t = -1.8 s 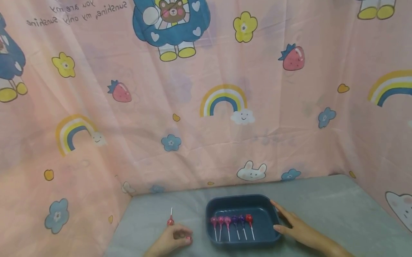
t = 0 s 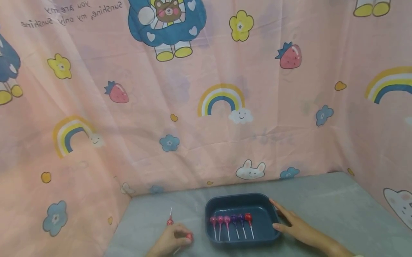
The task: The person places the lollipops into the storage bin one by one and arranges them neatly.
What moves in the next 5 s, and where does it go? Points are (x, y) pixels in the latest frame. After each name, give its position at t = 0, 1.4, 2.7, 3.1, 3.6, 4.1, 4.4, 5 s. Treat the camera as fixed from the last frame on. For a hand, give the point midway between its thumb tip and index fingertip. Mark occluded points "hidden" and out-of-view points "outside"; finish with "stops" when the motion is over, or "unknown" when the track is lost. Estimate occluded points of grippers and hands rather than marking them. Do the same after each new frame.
red lollipop with white stick: (189, 236) (218, 215) (242, 210) (247, 210) (251, 212) (252, 213) (253, 214) (255, 215)
left hand: (198, 236) (226, 214) (251, 209) (256, 209) (258, 210) (259, 210) (260, 210) (261, 213)

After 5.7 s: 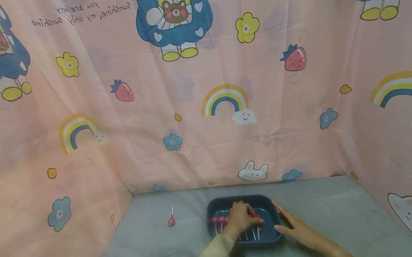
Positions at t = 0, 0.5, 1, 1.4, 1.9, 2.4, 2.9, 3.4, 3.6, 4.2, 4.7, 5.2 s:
left hand: (263, 218) (263, 217) (264, 217) (264, 217) (263, 215) (263, 216) (262, 215) (261, 211) (258, 208) (232, 199) (194, 202) (178, 212)

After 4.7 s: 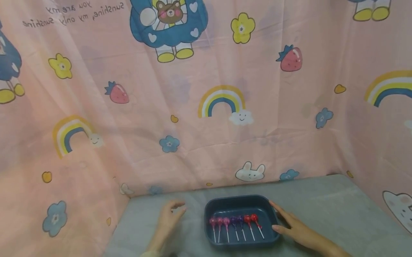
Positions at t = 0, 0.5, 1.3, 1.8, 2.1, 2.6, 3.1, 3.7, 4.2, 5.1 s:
red lollipop with white stick: (169, 223) (170, 223) (174, 221) (175, 222) (175, 223) (175, 223) (174, 216) (182, 206) (196, 200) (226, 200)
left hand: (192, 203) (176, 214) (179, 220) (179, 224) (179, 224) (181, 223) (180, 216) (188, 204) (202, 199) (231, 198)

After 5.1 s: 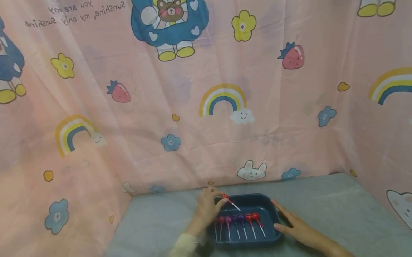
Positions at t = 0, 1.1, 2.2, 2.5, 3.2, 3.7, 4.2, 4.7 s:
red lollipop with white stick: (227, 198) (253, 205) (263, 212) (263, 213) (264, 216) stops
left hand: (232, 196) (258, 202) (268, 209) (268, 210) (270, 213) stops

